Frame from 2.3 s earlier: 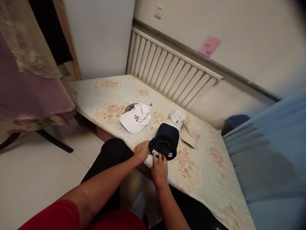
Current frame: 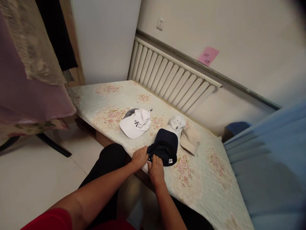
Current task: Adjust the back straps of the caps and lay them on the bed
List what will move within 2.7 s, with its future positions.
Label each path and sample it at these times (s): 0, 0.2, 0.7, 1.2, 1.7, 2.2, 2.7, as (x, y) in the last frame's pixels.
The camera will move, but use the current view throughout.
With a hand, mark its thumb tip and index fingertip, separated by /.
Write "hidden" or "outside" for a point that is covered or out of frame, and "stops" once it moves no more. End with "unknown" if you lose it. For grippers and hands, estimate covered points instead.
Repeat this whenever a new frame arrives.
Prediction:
left hand: (147, 154)/(148, 151) (148, 154)/(148, 149) (155, 166)/(157, 164) (155, 164)/(155, 165) (155, 163)/(155, 163) (153, 164)/(152, 165) (161, 162)/(162, 159)
right hand: (151, 162)/(153, 154) (151, 164)/(152, 156) (158, 165)/(156, 165) (159, 170)/(156, 170) (162, 168)/(159, 163) (162, 170)/(159, 170) (177, 156)/(174, 154)

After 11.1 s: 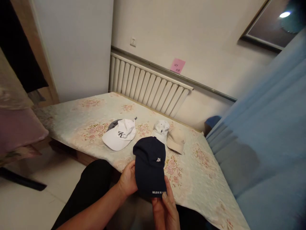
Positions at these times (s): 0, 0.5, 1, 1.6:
navy blue baseball cap: (150, 165) (150, 166) (157, 177) (157, 184)
left hand: (140, 160)/(148, 162) (141, 152)/(155, 158) (148, 158)/(162, 164) (146, 160)/(159, 165)
right hand: (166, 191)/(166, 176) (171, 190)/(167, 177) (175, 180)/(168, 175) (179, 185)/(172, 178)

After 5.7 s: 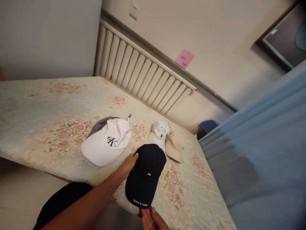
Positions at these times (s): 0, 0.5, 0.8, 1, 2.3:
navy blue baseball cap: (146, 174) (151, 166) (155, 161) (155, 137) (140, 125)

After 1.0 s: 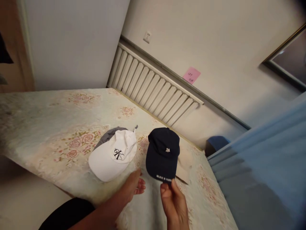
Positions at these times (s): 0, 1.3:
navy blue baseball cap: (163, 153) (147, 137)
right hand: (171, 178)/(173, 174) (147, 150)/(149, 151)

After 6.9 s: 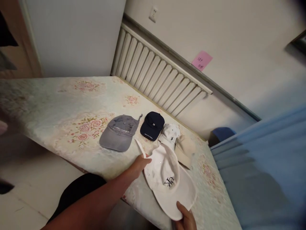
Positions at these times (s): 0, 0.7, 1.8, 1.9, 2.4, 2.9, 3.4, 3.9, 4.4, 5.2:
left hand: (152, 160)/(150, 158) (149, 161)/(149, 162) (142, 167)/(142, 167) (141, 169)/(141, 168) (140, 170)/(140, 166) stops

